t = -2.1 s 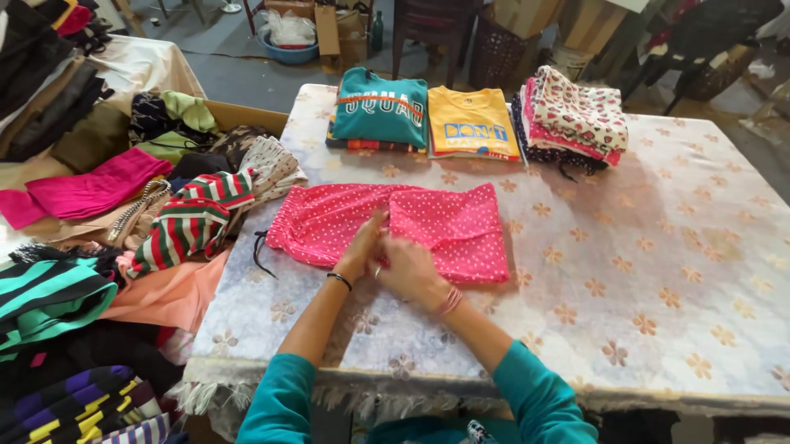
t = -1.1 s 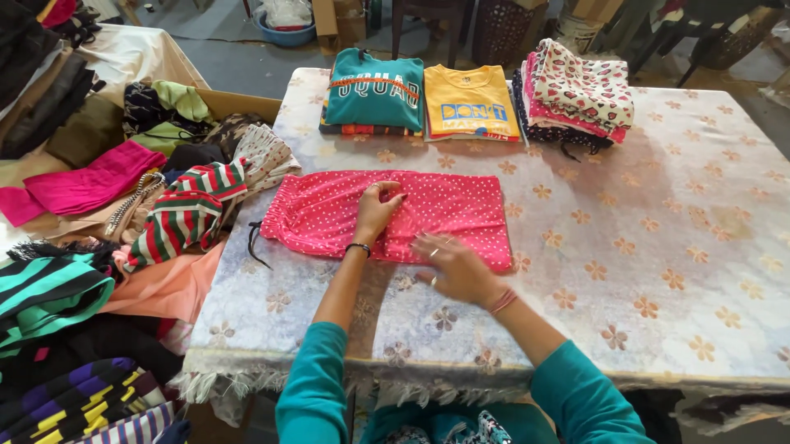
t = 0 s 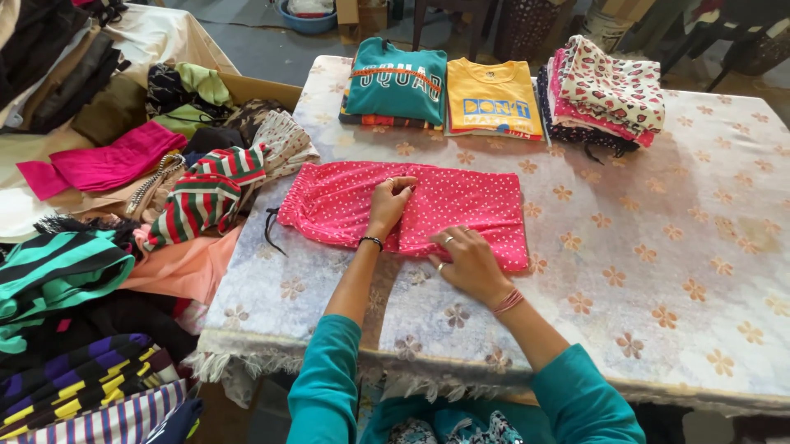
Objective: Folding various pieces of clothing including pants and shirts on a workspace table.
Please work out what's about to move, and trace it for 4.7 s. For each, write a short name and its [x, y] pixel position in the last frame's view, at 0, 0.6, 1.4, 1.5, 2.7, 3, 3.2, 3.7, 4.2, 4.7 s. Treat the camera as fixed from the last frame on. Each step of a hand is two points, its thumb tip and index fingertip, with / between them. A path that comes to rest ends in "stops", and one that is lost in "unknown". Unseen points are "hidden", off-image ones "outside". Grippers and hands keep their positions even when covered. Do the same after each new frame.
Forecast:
left hand: [409, 187]/[414, 180] [410, 189]/[416, 180] [494, 179]/[490, 167] [503, 178]/[497, 169] [442, 165]/[440, 162] [412, 162]/[406, 162] [420, 166]/[414, 166] [457, 206]/[461, 204] [445, 196]/[424, 162] [430, 198]/[432, 177]
right hand: [426, 258]/[427, 242] [484, 267]/[490, 250] [524, 258]/[532, 265] [524, 257]/[530, 262] [525, 252]/[534, 260] [522, 251]/[532, 259] [519, 256]/[535, 265] [500, 215]/[504, 202] [488, 231]/[506, 196] [449, 211]/[454, 181]

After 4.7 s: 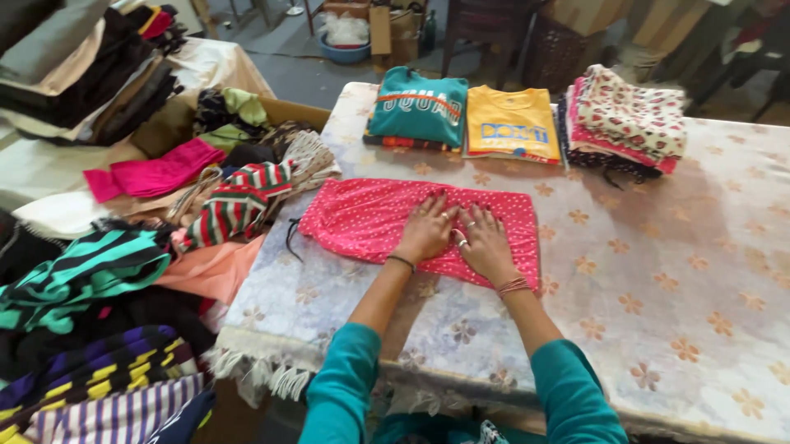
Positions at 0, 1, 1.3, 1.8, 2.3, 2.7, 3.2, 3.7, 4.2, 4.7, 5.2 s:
pink polka-dot pants: [420, 229] [451, 235] [456, 232] [463, 239] [474, 238] [477, 229] [487, 222] [495, 229] [492, 248] [487, 252] [479, 246]
left hand: [441, 221]/[444, 200] [419, 187]/[401, 168] [523, 268]/[507, 241] [486, 260]/[475, 220] [474, 237]/[463, 192] [459, 235]/[434, 195] [445, 221]/[432, 206] [451, 219]/[454, 211] [456, 253]/[427, 220] [447, 295]/[424, 243] [445, 304]/[436, 283]
right hand: [458, 234]/[464, 205] [510, 203]/[489, 201] [508, 214]/[498, 209] [509, 228]/[524, 217] [481, 234]/[488, 208] [478, 268]/[483, 233] [480, 266]/[481, 231] [546, 223]/[539, 216] [531, 258]/[533, 237] [521, 256]/[531, 239] [504, 293]/[515, 272]

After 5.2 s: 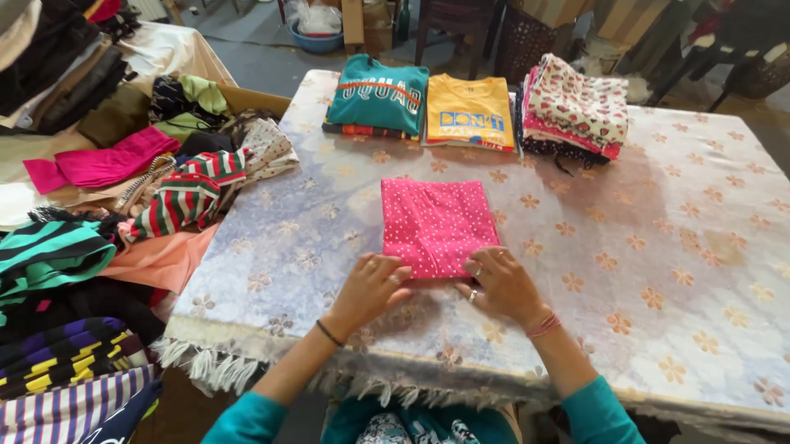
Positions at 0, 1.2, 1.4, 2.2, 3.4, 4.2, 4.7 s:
pink polka-dot pants: [438, 228] [438, 217] [446, 218] [431, 216] [588, 17] outside [561, 17]
left hand: [405, 287]/[395, 266] [419, 209]/[409, 184] [406, 203]/[394, 178] [408, 270]/[406, 229] [421, 226]/[422, 192] [425, 244]/[423, 210] [423, 234]/[421, 211]
right hand: [462, 274]/[472, 253] [436, 202]/[440, 181] [454, 201]/[468, 175] [469, 255]/[467, 228] [672, 113]/[648, 103] [589, 98]/[590, 64] [571, 115]/[569, 86]

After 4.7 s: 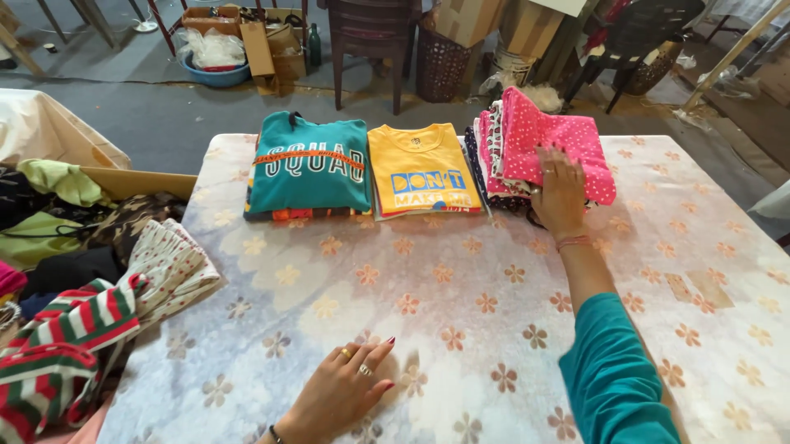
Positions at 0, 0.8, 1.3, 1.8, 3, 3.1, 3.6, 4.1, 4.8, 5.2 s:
pink polka-dot pants: [555, 146] [577, 197] stops
green and black striped shirt: outside outside outside outside [380, 359] [379, 365] [346, 361] [344, 387] [490, 348] [479, 341]
left hand: [390, 387]/[381, 353] outside unknown
right hand: [534, 187]/[527, 157] [542, 296]/[551, 270] [518, 341]/[519, 308] [517, 345]/[516, 314] [475, 347]/[485, 309] [476, 380]/[465, 325] [493, 361]/[482, 370] [455, 383]/[447, 345] [558, 320]/[558, 312] [579, 305]/[577, 313]

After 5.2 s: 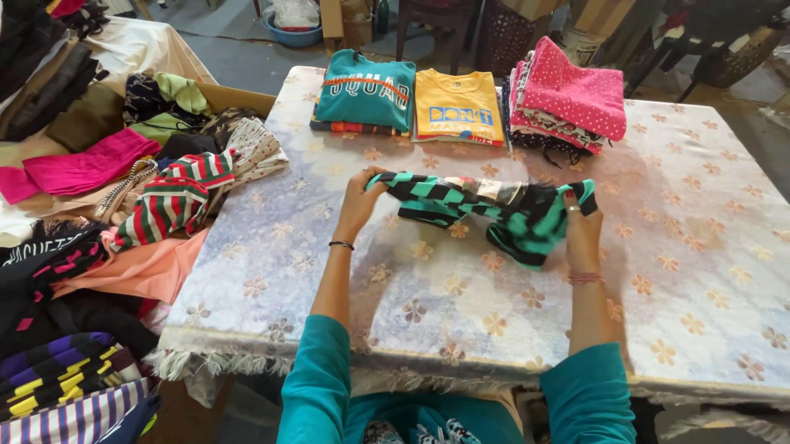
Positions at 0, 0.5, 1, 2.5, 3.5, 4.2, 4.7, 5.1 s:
green and black striped shirt: [484, 210] [465, 180] [461, 174] [454, 199] [446, 228] [434, 235] [437, 226] [439, 227]
left hand: [383, 185]/[383, 177] [372, 171]/[378, 173] [429, 217]/[423, 191] [378, 144]/[377, 118] [318, 287]/[340, 279] [369, 157]/[351, 153] [350, 139]/[345, 137] [355, 146]/[352, 143]
right hand: [569, 193]/[568, 202] [578, 188]/[556, 187] [505, 222]/[509, 208] [569, 163]/[568, 157] [575, 310]/[566, 298] [494, 176]/[504, 166] [537, 167]/[536, 161] [533, 169]/[534, 162]

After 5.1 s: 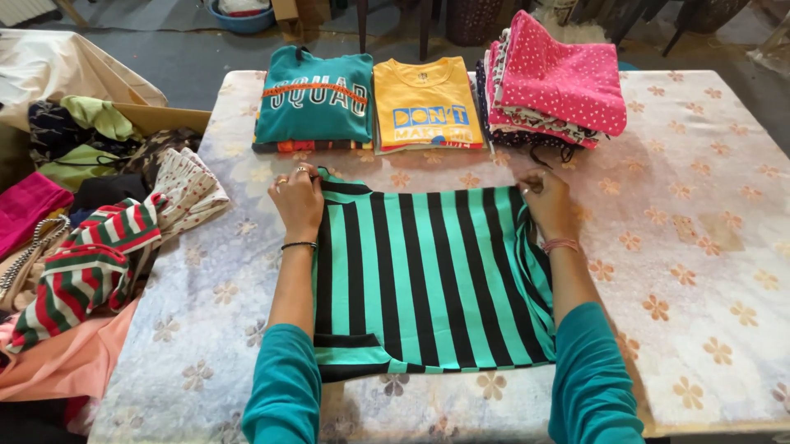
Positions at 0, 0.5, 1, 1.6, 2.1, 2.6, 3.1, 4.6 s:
left hand: [319, 179]/[314, 175] [513, 260]/[513, 227] [540, 260]/[526, 232] [575, 369]/[585, 362] [581, 394]/[585, 354] [566, 414]/[578, 379] [355, 379]/[359, 336] [318, 316]/[298, 293]
right hand: [526, 180]/[527, 173] [531, 165]/[532, 165] [515, 218]/[514, 202] [531, 222]/[517, 221] [521, 253]/[516, 232] [501, 263]/[503, 227] [525, 323]/[523, 307] [568, 312]/[577, 303]

